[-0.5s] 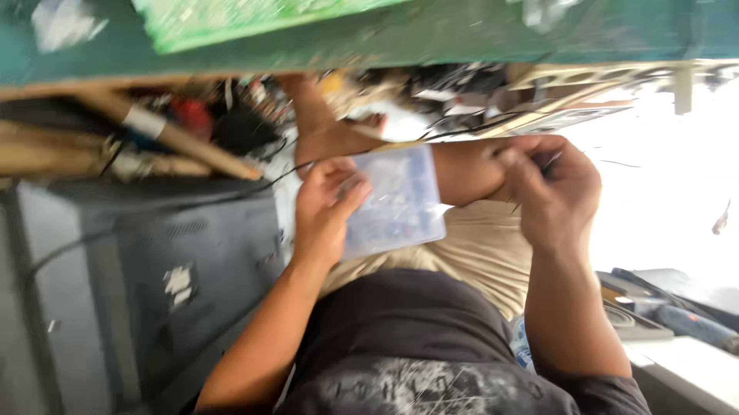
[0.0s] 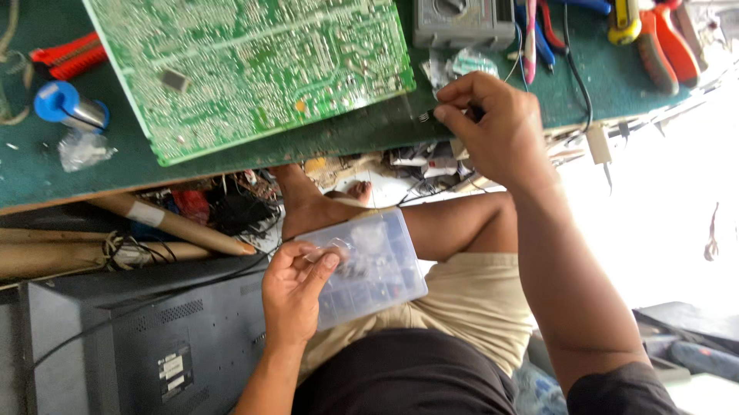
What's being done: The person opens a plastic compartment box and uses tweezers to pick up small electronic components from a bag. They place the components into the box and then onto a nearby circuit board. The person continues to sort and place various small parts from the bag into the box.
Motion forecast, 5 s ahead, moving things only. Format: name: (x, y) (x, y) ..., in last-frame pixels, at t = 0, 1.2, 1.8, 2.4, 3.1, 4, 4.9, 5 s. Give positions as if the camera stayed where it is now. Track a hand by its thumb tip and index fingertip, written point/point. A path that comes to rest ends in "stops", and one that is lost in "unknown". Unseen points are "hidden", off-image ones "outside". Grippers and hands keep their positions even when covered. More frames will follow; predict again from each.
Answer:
clear plastic compartment box: (364, 267) (344, 271) (353, 263) (328, 266) (349, 270) (356, 269) (349, 259) (344, 257)
small clear bag of dark components: (350, 263) (338, 251) (404, 222) (342, 241) hidden hidden hidden hidden
small clear parts bag: (438, 69) (438, 69) (438, 69) (438, 69) (438, 69) (438, 69) (502, 71) (438, 187)
left hand: (332, 259)/(317, 255) (320, 244)/(321, 236) (324, 349)/(331, 268) (285, 208)/(278, 194) (302, 247)/(285, 252) (296, 241)/(283, 244) (292, 221)/(278, 231) (294, 217)/(280, 229)
right hand: (444, 110)/(446, 100) (358, 233)/(348, 229) (415, 212)/(422, 208) (357, 231)/(359, 225) (342, 230)/(345, 228) (397, 293)/(379, 282) (512, 76)/(522, 95) (468, 166)/(463, 190)

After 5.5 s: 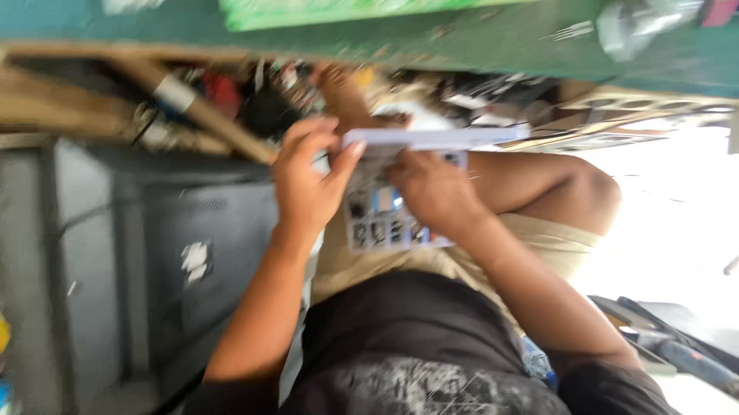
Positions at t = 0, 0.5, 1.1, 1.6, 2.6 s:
clear bag with teal parts: (639, 23) (639, 23) outside (651, 116) (375, 171)
left hand: (361, 144)/(335, 152) (356, 160)/(333, 170) (354, 161)/(339, 171) (352, 140)/(332, 150) (348, 145)/(333, 153)
right hand: (398, 183)/(392, 179) (448, 236)/(451, 233) (652, 17)/outside (642, 153)/(649, 143) (392, 176)/(379, 174)

